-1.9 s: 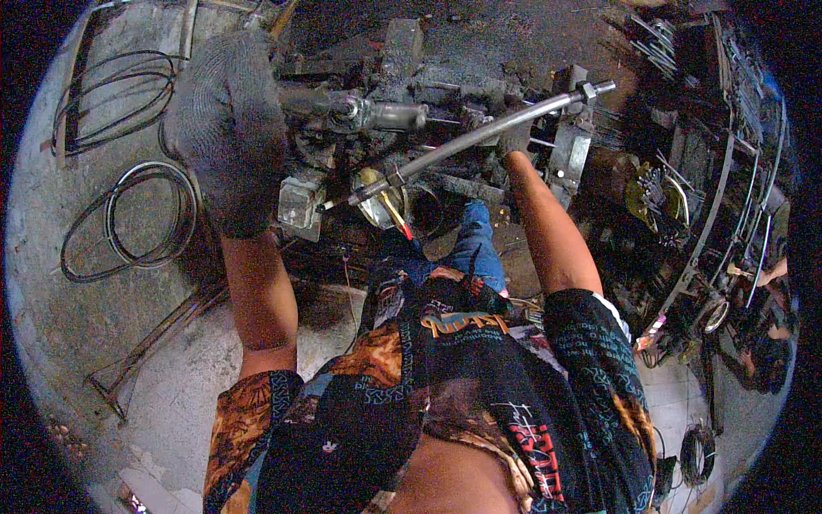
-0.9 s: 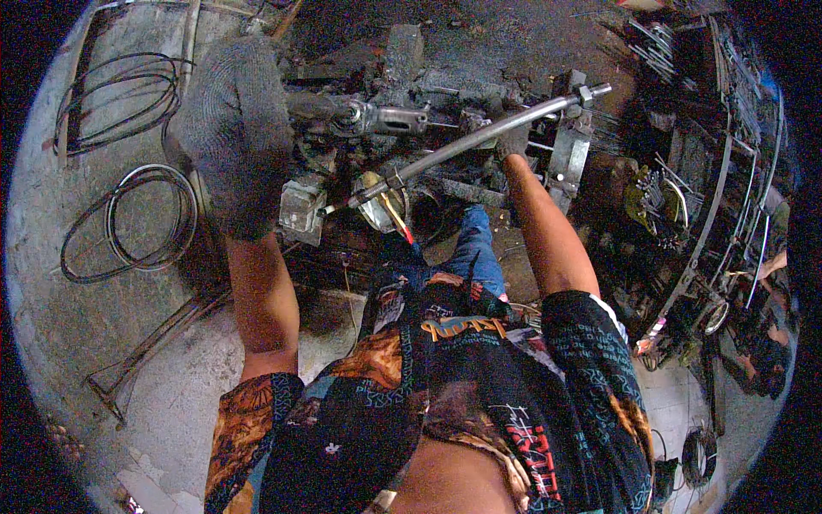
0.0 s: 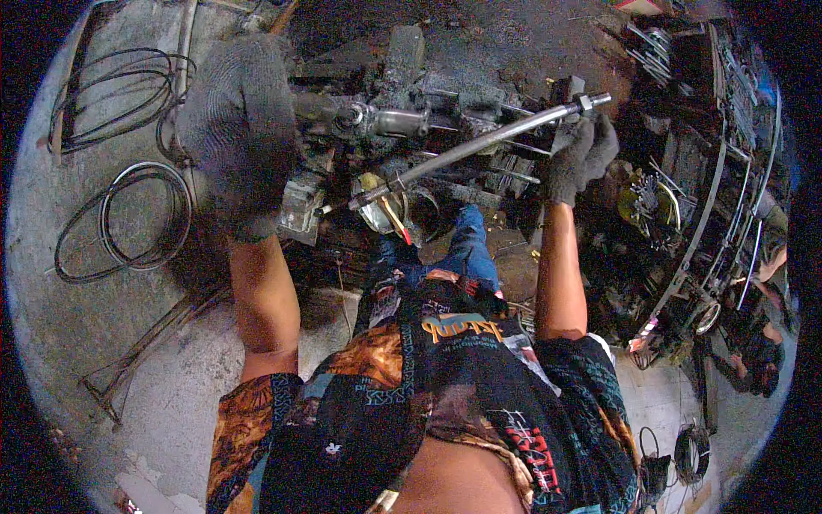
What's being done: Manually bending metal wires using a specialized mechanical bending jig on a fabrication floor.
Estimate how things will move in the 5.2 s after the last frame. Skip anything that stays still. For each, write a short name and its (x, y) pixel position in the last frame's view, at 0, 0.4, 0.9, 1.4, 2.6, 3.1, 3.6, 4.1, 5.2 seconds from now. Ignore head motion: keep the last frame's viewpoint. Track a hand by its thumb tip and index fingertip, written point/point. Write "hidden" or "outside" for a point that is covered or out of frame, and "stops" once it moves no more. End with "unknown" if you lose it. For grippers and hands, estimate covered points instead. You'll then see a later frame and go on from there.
long silver handle bar with nuts: (467, 146) (468, 146) (465, 141) (462, 143) (459, 138) (459, 137) (460, 135) (456, 133) (454, 138)
metal lever with brown ball knob: hidden hidden hidden hidden hidden (253, 85) (243, 130) (292, 190) (319, 189)
left hand: (274, 56)/(275, 52) (276, 60)/(278, 57) (287, 61)/(286, 60) (273, 64)/(272, 60) (276, 58)/(275, 57) (290, 54)/(271, 50) (164, 102)/(168, 97) (221, 234)/(239, 211) (303, 250)/(327, 228)
right hand: (583, 119)/(585, 111) (502, 77)/(509, 67) (490, 71)/(506, 60) (485, 74)/(502, 66) (477, 77)/(496, 75) (478, 77)/(498, 72) (483, 81)/(504, 79) (483, 81)/(500, 80) (477, 83)/(493, 76)

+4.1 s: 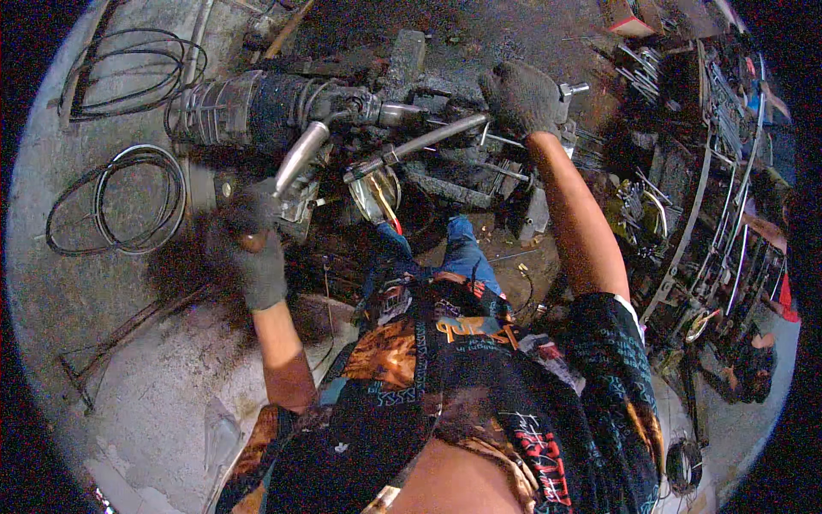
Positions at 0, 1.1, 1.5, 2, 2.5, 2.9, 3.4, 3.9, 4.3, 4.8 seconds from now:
metal lever with brown ball knob: (293, 164) (331, 147) (333, 146) (334, 142) (335, 141) (335, 138) (335, 137) (333, 137) stops
left hand: (215, 205)/(236, 181) (308, 207)/(334, 190) (342, 192)/(342, 183) (345, 192)/(353, 179) (348, 200)/(356, 184) (344, 197)/(354, 180) (343, 197)/(353, 177) (340, 191)/(350, 176) (330, 185)/(346, 171) (334, 176)/(345, 165)
right hand: (488, 74)/(503, 76) (482, 74)/(497, 71) (488, 86)/(496, 76) (494, 89)/(503, 86) (492, 87)/(503, 83) (495, 86)/(505, 85) (497, 86)/(508, 83) stops

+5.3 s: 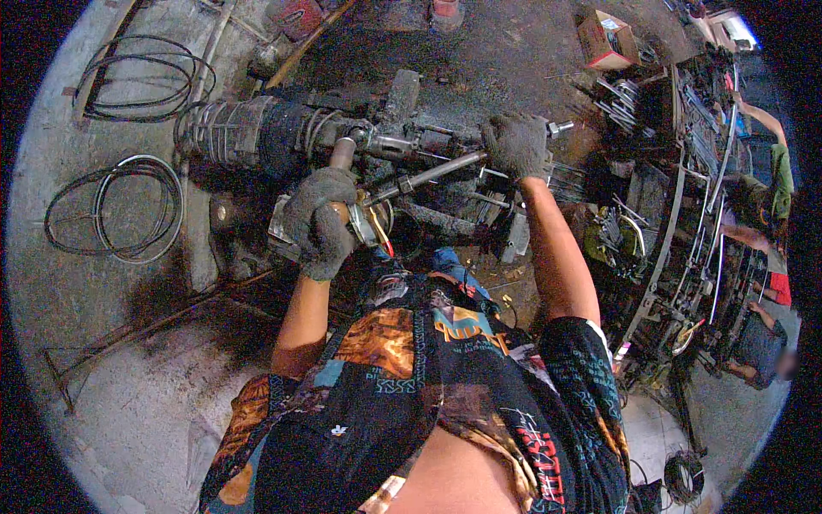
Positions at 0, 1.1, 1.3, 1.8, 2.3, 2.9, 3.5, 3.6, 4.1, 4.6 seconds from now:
metal lever with brown ball knob: (339, 163) (333, 165) (332, 164) (330, 164) (328, 164) (326, 164) (325, 163) (324, 164) (321, 164) (298, 144)
left hand: (345, 193)/(351, 189) (334, 187)/(340, 188) (331, 187)/(338, 187) (328, 190)/(334, 188) (315, 178)/(330, 184) (326, 187)/(331, 184) (320, 186)/(332, 185) (325, 184)/(331, 184) (310, 185)/(322, 181) (285, 125)/(291, 129)
right hand: (484, 126)/(492, 126) (483, 127)/(494, 128) (484, 128)/(494, 128) (484, 128)/(496, 127) (483, 129)/(496, 129) (486, 132)/(496, 124) (495, 133)/(501, 125) stops

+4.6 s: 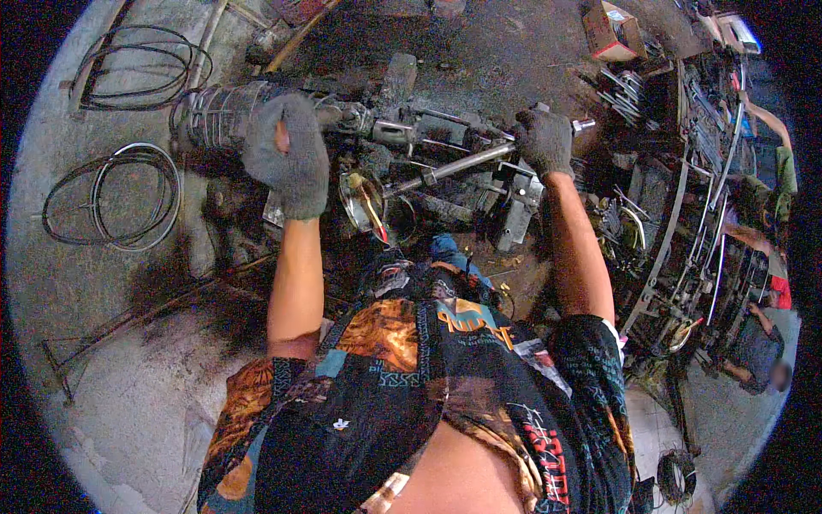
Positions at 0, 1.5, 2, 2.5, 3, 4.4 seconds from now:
long silver handle bar with nuts: (473, 159) (481, 158) (477, 154) (484, 164) (487, 162) (519, 142)
metal lever with brown ball knob: (308, 123) (356, 71) (363, 70) (363, 70) (363, 70) (361, 64)
left hand: (295, 103)/(302, 107) (394, 17)/(397, 37) (321, 141)/(320, 130) (340, 224)/(329, 213) (337, 238)/(326, 224) (399, 2)/(388, 1)

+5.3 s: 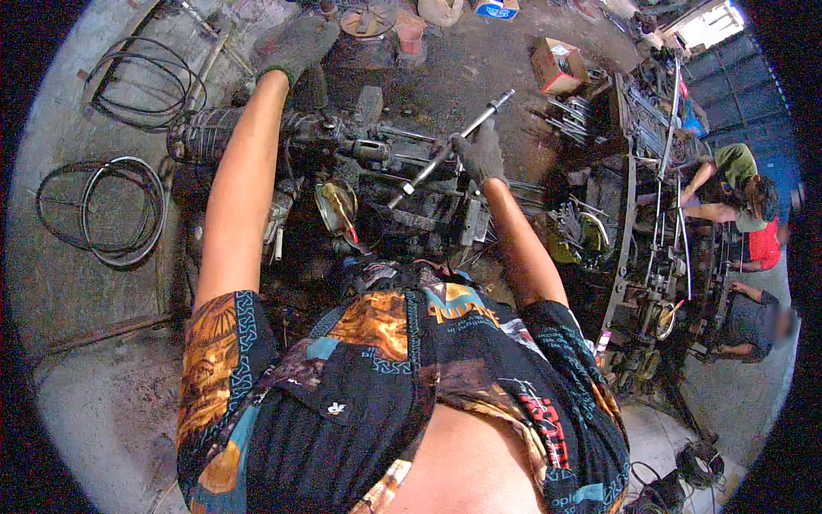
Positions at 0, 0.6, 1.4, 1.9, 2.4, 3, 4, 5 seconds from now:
metal lever with brown ball knob: (317, 77) (317, 71) (307, 77) (311, 80) (309, 67) (297, 75) (319, 65) (315, 71)
left hand: (335, 30)/(323, 30) (332, 25)/(335, 15) (324, 37)/(313, 24) (344, 36)/(332, 22) (325, 22)/(308, 31) (307, 28)/(292, 37) (336, 19)/(309, 27) (329, 18)/outside
right hand: (454, 137)/(473, 122) (448, 144)/(448, 137) (441, 138)/(460, 133) (440, 151)/(445, 148) (458, 182)/(451, 184) (584, 195)/(573, 196) (462, 183)/(464, 178) (421, 208)/(406, 178)

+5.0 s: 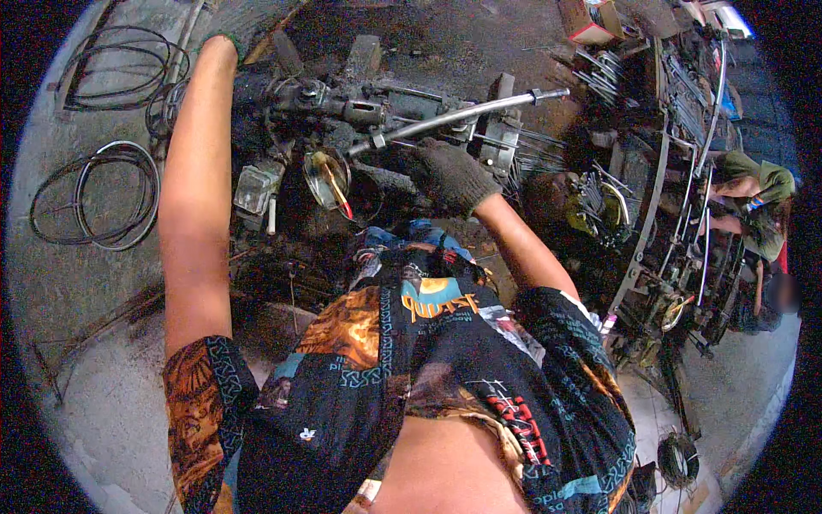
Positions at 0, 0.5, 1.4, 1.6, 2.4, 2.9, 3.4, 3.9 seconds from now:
right hand: (418, 182)/(403, 148) (447, 93)/(441, 67) (499, 107)/(499, 81) (515, 137)/(525, 112) (485, 136)/(486, 131) (517, 117)/(518, 86) (509, 157)/(517, 138) (407, 94)/(408, 68)

